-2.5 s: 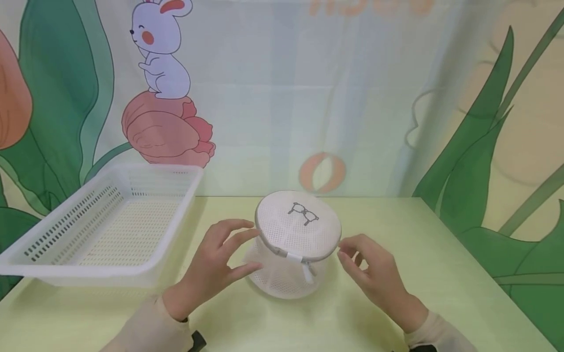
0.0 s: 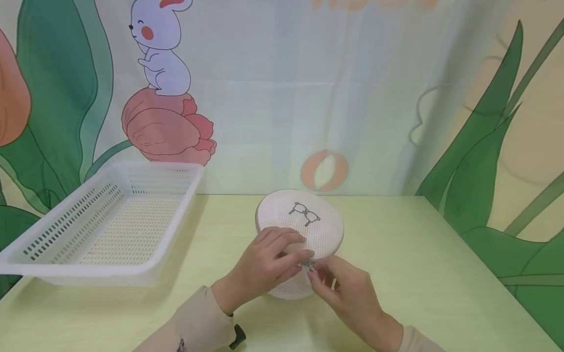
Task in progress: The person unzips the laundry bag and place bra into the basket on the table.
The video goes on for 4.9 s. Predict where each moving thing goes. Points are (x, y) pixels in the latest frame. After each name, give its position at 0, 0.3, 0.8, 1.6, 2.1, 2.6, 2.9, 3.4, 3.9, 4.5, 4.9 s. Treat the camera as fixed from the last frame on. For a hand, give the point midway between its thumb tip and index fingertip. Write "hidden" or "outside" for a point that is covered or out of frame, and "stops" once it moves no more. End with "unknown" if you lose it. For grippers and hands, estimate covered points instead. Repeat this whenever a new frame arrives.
left hand: (304, 251) (304, 251) (302, 250) (299, 250) (295, 248) (291, 247) (286, 247) (280, 244) (275, 243) (272, 241) (267, 237)
right hand: (311, 265) (309, 266) (310, 269) (313, 265) (315, 264) (318, 262) (319, 262) (320, 261) (321, 260) (323, 258) (326, 255)

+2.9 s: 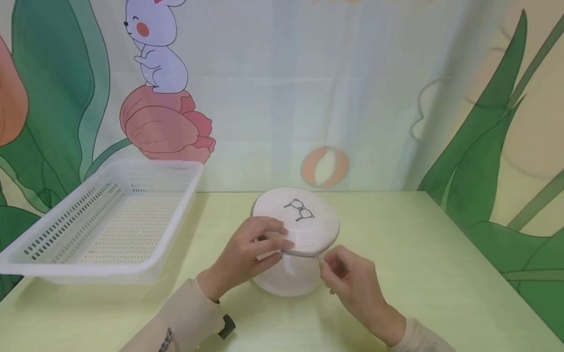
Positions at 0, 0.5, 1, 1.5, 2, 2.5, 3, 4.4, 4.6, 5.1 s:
left hand: (286, 244) (280, 241) (275, 240) (272, 238) (267, 234) (265, 233) (263, 231) (279, 240) (283, 244) (294, 249)
right hand: (320, 259) (321, 257) (321, 256) (323, 254) (327, 251) (327, 250) (327, 249) (325, 253) stops

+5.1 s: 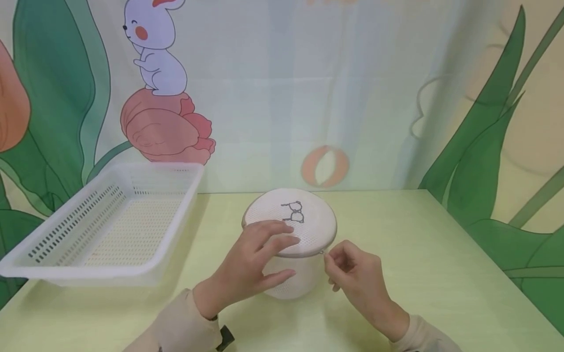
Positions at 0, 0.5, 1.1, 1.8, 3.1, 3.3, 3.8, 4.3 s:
right hand: (323, 254) (321, 255) (314, 257) (308, 262) (310, 261) (311, 260) (314, 258) (316, 256)

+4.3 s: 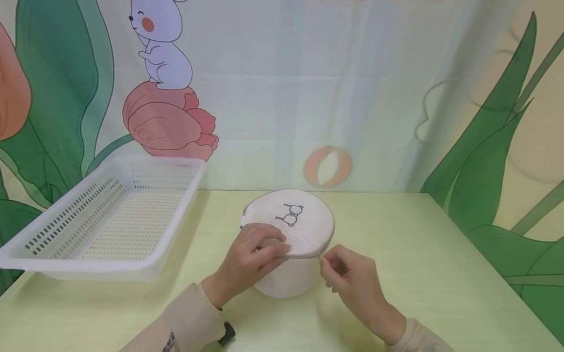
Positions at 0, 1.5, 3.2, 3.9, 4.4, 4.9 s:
left hand: (288, 248) (277, 240) (272, 235) (266, 227) (267, 228) (276, 234)
right hand: (319, 257) (327, 251) (337, 237) (332, 242) stops

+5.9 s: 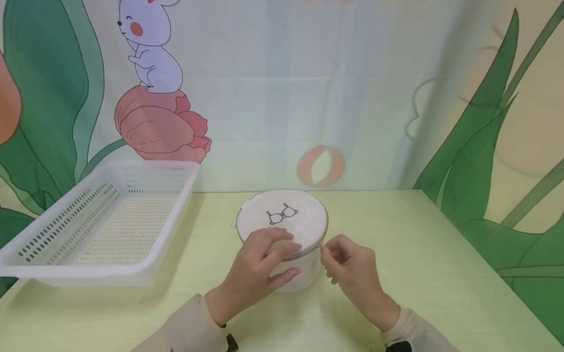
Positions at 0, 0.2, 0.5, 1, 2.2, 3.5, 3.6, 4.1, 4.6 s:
left hand: (299, 251) (298, 250) (299, 250) (299, 249) (295, 251) (287, 247) (286, 247) (283, 246) (281, 246)
right hand: (320, 247) (319, 248) (315, 250) (308, 255) (301, 265) (311, 253) (311, 253) (314, 250) (317, 248)

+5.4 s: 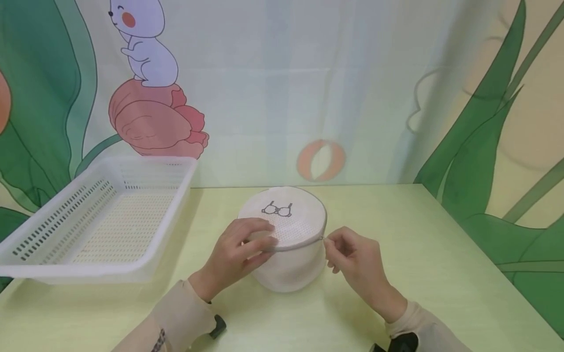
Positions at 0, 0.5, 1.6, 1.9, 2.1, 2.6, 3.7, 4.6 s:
left hand: (275, 241) (271, 239) (265, 232) (265, 229) (266, 229) (274, 232) (302, 239) (304, 237)

